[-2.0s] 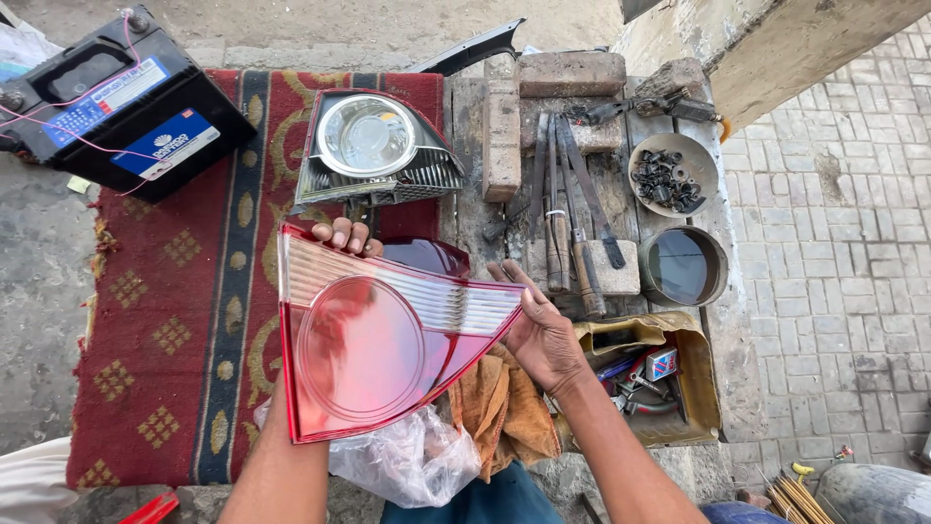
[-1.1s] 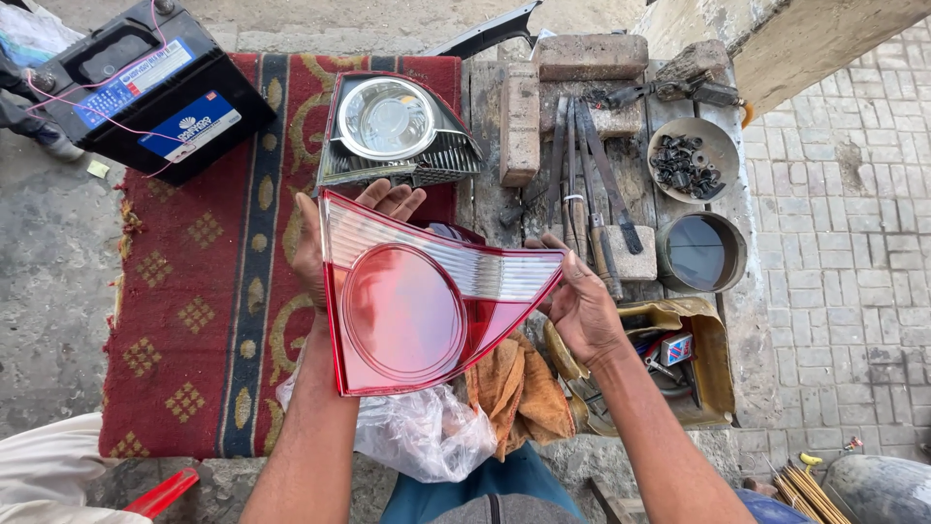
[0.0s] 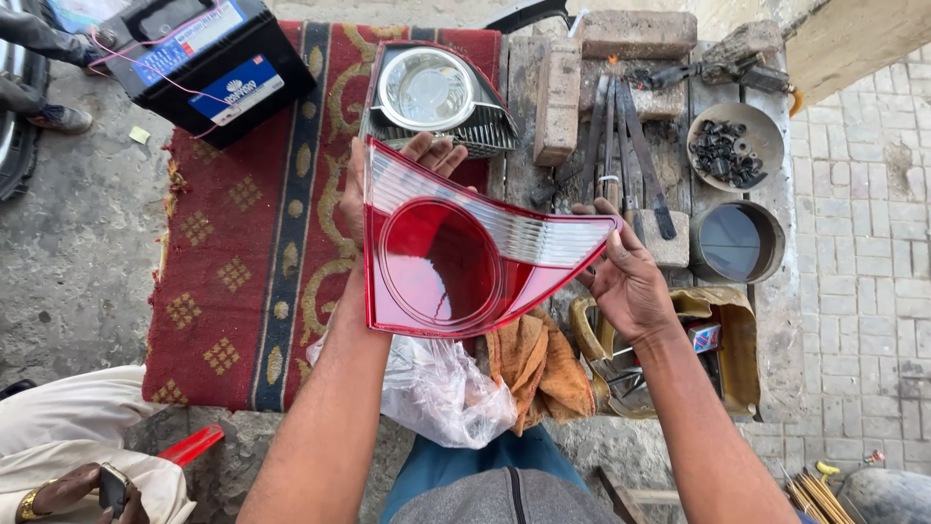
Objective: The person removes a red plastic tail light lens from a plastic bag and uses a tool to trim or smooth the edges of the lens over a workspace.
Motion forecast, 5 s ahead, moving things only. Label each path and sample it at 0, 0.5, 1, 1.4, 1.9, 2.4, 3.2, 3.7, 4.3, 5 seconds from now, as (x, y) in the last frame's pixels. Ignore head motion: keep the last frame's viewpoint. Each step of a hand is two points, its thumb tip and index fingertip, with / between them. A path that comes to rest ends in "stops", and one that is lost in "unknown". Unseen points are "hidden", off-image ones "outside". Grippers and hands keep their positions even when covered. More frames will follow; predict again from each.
red and clear tail light lens: (465, 250) (462, 247) (490, 228) (494, 191) (484, 183) (480, 178) (482, 229) (472, 257) (471, 260) (490, 269)
left hand: (353, 140)/(427, 134) (359, 138)/(422, 131) (366, 146)/(406, 157) (382, 197)/(409, 207) (375, 206)/(405, 216) (372, 209)/(404, 221) (388, 137)/(427, 172) (399, 149)/(441, 170) (419, 150)/(455, 171) (447, 183)/(458, 175)
right hand: (610, 231)/(597, 199) (610, 226)/(595, 197) (624, 218)/(589, 223) (592, 221)/(574, 258) (584, 203)/(573, 244) (582, 185)/(576, 226) (592, 238)/(562, 244) (576, 263)/(561, 264) (560, 271)/(545, 272) (555, 261)/(538, 268)

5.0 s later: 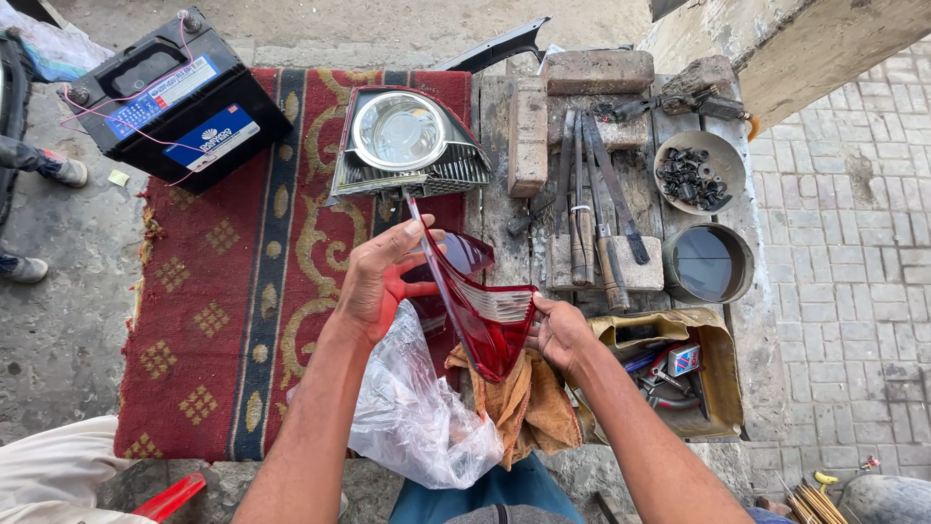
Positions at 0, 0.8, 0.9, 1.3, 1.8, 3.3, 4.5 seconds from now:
red and clear tail light lens: (468, 303) (459, 294) (459, 291) (472, 284) (469, 282) (473, 278) (472, 293)
long flat metal blade: (614, 188) (614, 188) (614, 188) (614, 188) (613, 177) (577, 220) (483, 266)
left hand: (416, 226)/(429, 215) (426, 221)/(429, 227) (429, 218)/(430, 225) (434, 217)/(432, 219) (433, 214)/(427, 203) (442, 215)/(432, 192) (436, 230)/(432, 203)
right hand: (534, 290)/(518, 297) (508, 311)/(495, 324) (505, 308)/(491, 325) (520, 298)/(524, 317) (630, 217)/(633, 218) (592, 278)/(577, 265) (538, 361)/(516, 290)

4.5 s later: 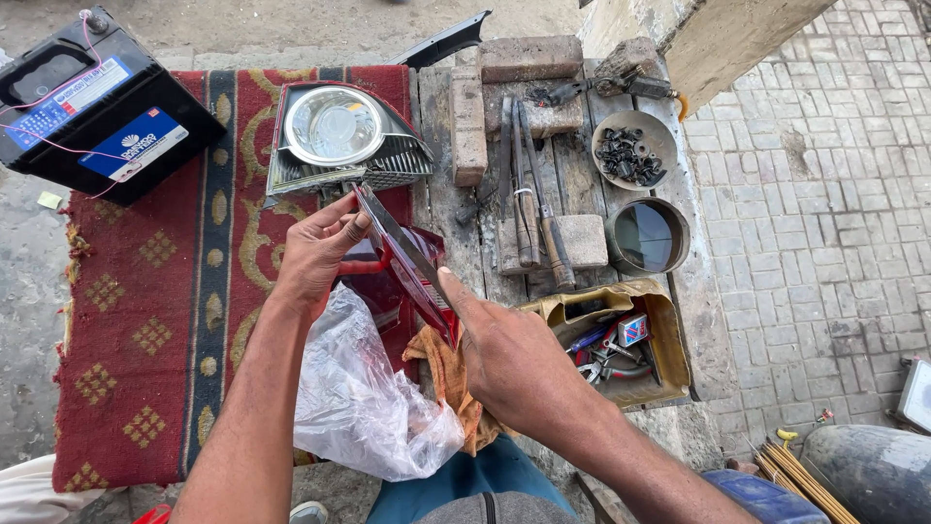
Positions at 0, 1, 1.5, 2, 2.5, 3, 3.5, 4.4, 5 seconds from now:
long flat metal blade: (409, 247) (402, 248) (399, 246) (401, 243) (402, 244) (414, 241) (423, 249) (482, 238) (559, 157)
left hand: (365, 218)/(364, 193) (366, 212)/(370, 192) (368, 206)/(363, 184) (369, 202)/(368, 182) (370, 203)/(369, 184) (371, 200)/(376, 184) (375, 200)/(381, 181) (360, 203)/(375, 185) (356, 212)/(366, 191)
right hand: (472, 337)/(447, 270) (462, 331)/(438, 258) (474, 330)/(437, 266) (477, 320)/(437, 258) (476, 320)/(438, 259) (489, 311)/(447, 255) (495, 319)/(455, 261) (522, 302)/(496, 233) (562, 202)/(569, 176)

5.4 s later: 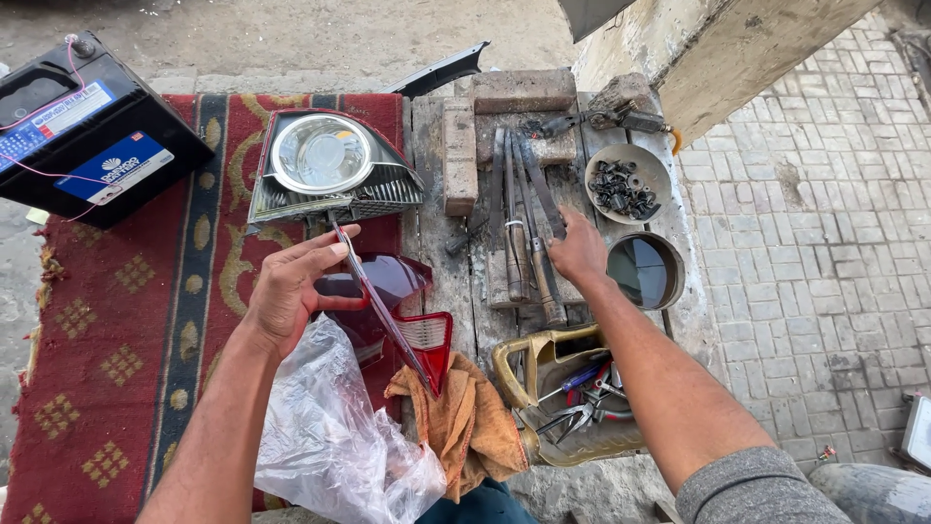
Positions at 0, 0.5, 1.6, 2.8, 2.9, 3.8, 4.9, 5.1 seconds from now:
left hand: (342, 249)/(353, 224) (352, 244)/(361, 221) (349, 242)/(361, 220) (374, 212)/(380, 195) (371, 213)/(377, 195) (365, 213)/(372, 197) (357, 218)/(366, 199) (357, 218)/(367, 198)
right hand: (549, 239)/(557, 207) (556, 266)/(564, 246) (536, 293)/(545, 266) stops

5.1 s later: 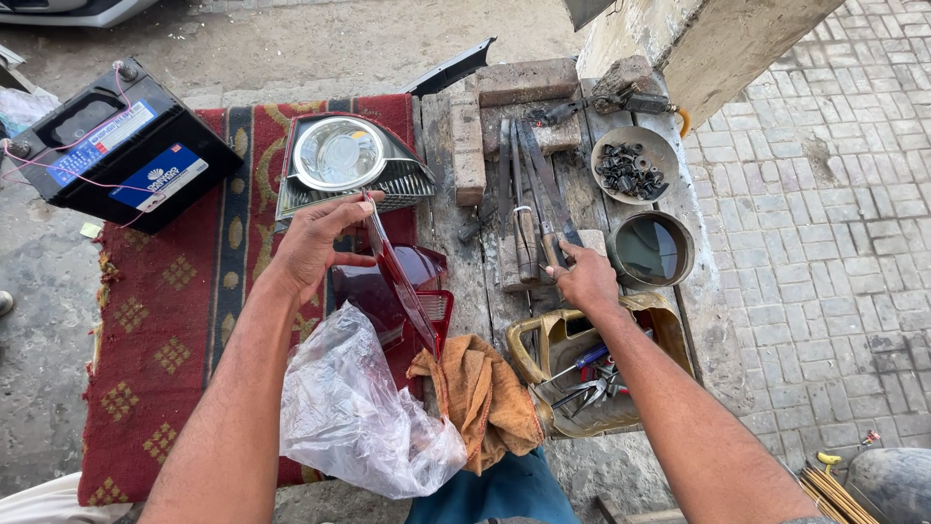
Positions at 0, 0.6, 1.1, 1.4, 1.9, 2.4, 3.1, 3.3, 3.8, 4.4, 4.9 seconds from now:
long flat metal blade: (547, 185) (549, 186) (550, 184) (549, 184) (550, 186) (549, 186) (558, 165) (550, 151) (437, 258) (412, 279) (405, 278)
right hand: (550, 273)/(558, 248) (551, 272)/(559, 246) (550, 273)/(560, 247) (550, 273)/(559, 247) (547, 265)/(555, 256) (545, 224)/(562, 203) (565, 201)/(568, 185) (553, 200)/(560, 187) (464, 311)/(438, 252) (464, 354)/(433, 299) (465, 355)/(429, 296)

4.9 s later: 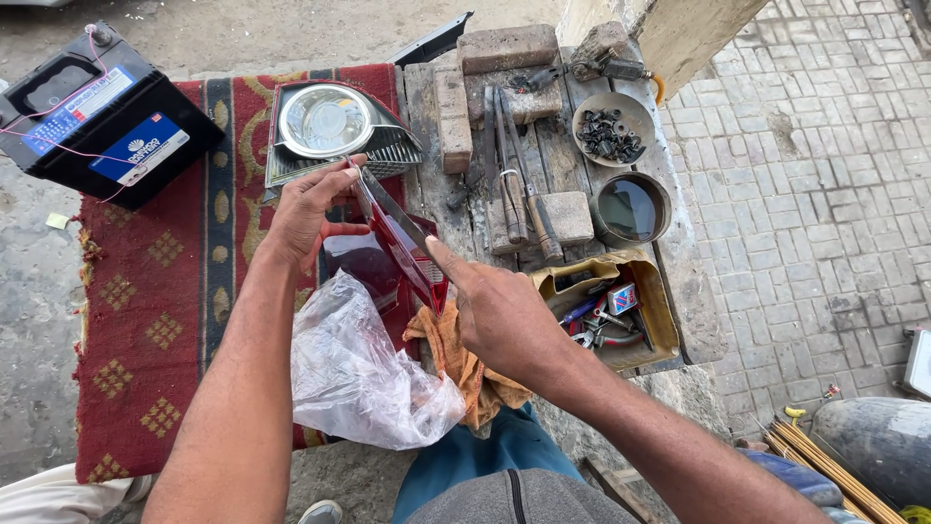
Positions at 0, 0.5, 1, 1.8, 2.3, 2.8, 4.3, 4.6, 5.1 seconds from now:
long flat metal blade: (404, 221) (403, 225) (404, 220) (405, 221) (405, 224) (410, 226) (421, 229) (475, 188) (532, 141)
right hand: (464, 291)/(428, 239) (463, 302)/(430, 247) (461, 302)/(430, 243) (473, 311)/(434, 246) (472, 313)/(436, 251) (475, 319)/(439, 252) (493, 316)/(450, 253) (529, 257)/(493, 205) (549, 185)/(550, 155)

